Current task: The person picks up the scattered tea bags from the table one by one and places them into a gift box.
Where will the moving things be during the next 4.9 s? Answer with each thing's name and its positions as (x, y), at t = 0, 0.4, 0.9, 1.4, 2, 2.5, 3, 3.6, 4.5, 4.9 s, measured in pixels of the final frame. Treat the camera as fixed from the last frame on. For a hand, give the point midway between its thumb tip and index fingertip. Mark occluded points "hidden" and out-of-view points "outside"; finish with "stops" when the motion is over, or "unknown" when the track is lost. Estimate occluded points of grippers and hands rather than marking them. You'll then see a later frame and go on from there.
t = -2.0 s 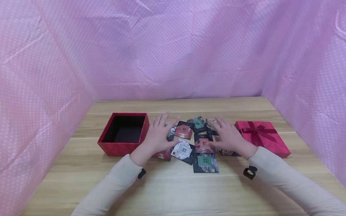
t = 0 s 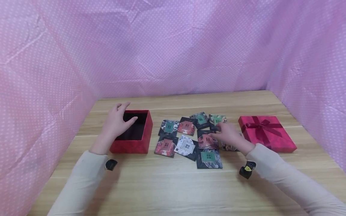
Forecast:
red-label tea bag: (208, 140) (208, 140) (208, 140) (206, 140) (206, 140) (206, 139) (206, 139) (207, 139) (207, 135) (203, 128)
left hand: (130, 110) (122, 113) (112, 115) (109, 119) (109, 119) (109, 119) (110, 121) (112, 122) stops
right hand: (213, 131) (213, 134) (210, 137) (210, 140) (210, 140) (211, 138) (211, 138) (213, 137) (215, 131) (210, 125)

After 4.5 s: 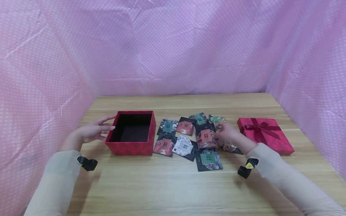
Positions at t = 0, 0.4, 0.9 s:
red-label tea bag: (206, 136) (202, 128) (193, 124)
right hand: (214, 132) (209, 125) (200, 121)

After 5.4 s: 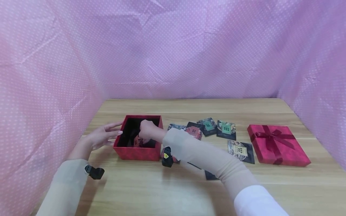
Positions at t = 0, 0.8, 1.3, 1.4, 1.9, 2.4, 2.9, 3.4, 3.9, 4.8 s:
right hand: (141, 133) (142, 132) (158, 121) (162, 119) (184, 113) (194, 111) (203, 111) (207, 114) (209, 119) (209, 124)

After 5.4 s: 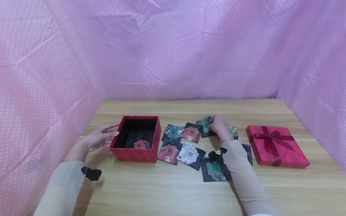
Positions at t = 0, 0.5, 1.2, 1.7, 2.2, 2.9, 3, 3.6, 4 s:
green-label tea bag: (205, 126) (205, 125) (206, 122) (207, 121) (208, 119) (198, 110) (195, 108) (174, 103) (163, 104)
right hand: (211, 126) (215, 123) (214, 121) (215, 120) (217, 117) (207, 108) (204, 106) (182, 99) (170, 100)

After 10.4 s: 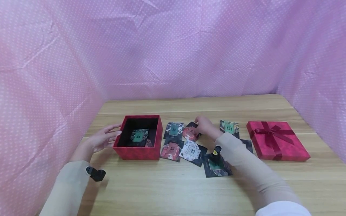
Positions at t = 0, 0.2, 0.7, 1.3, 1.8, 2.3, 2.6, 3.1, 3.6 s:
red-label tea bag: (191, 132) (191, 132) (192, 132) (193, 131) (196, 127) (195, 122) (193, 118) (177, 111) (162, 113)
right hand: (194, 127) (195, 127) (198, 128) (200, 131) (202, 123) (202, 116) (200, 112) (184, 104) (169, 105)

